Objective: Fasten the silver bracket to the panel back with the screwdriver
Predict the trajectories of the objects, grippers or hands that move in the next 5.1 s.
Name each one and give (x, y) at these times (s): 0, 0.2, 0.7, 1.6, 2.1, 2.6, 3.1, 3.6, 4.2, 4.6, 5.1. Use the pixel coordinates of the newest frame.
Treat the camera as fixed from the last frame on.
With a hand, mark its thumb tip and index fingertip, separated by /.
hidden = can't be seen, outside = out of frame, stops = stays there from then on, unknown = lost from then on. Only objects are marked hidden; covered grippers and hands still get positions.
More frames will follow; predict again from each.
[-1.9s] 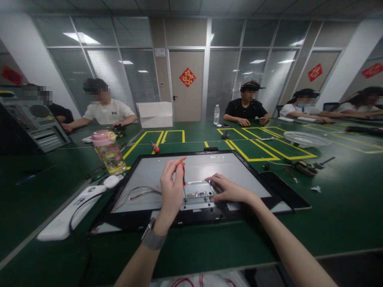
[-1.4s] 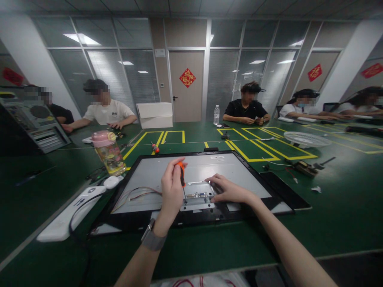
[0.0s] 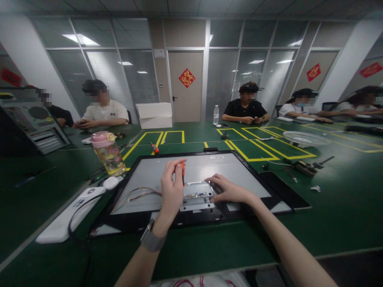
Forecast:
orange and black screwdriver: (183, 179) (183, 179) (181, 179) (184, 176) (164, 175) (161, 174) stops
left hand: (180, 165)/(186, 163) (179, 165)/(186, 162) (183, 166)/(184, 159) (188, 168)/(185, 156) (166, 165)/(161, 155) (164, 167)/(161, 157) stops
right hand: (212, 202)/(205, 182) (212, 202)/(204, 182) (212, 202)/(204, 182) (212, 202)/(204, 182) (198, 199)/(194, 203) (190, 204)/(189, 208) (186, 203)/(185, 206) (188, 201)/(186, 205) (186, 205)/(184, 206) (183, 205)/(184, 207) (185, 202)/(187, 206)

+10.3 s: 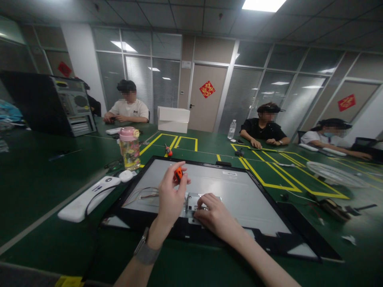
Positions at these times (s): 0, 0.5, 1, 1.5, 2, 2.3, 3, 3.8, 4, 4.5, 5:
orange and black screwdriver: (181, 181) (180, 182) (189, 188) (194, 189) (195, 189) (194, 191) (197, 195) (195, 192) (196, 193) (200, 194) (216, 183)
left hand: (185, 174)/(184, 165) (185, 175)/(184, 166) (193, 180)/(193, 170) (197, 182)/(198, 172) (198, 183)/(200, 174) (199, 183)/(199, 176) (198, 181)/(201, 178) (196, 179)/(199, 173) (197, 182)/(199, 172) (201, 189)/(206, 177) (216, 174)/(208, 162)
right hand: (196, 214)/(197, 217) (198, 214)/(198, 218) (200, 216)/(196, 218) (201, 215)/(197, 218) (200, 216)/(197, 217) (201, 215)/(197, 218) (217, 195)/(214, 196) (223, 217)/(216, 196) (223, 219)/(216, 196) (222, 223)/(216, 195) (221, 222)/(215, 197)

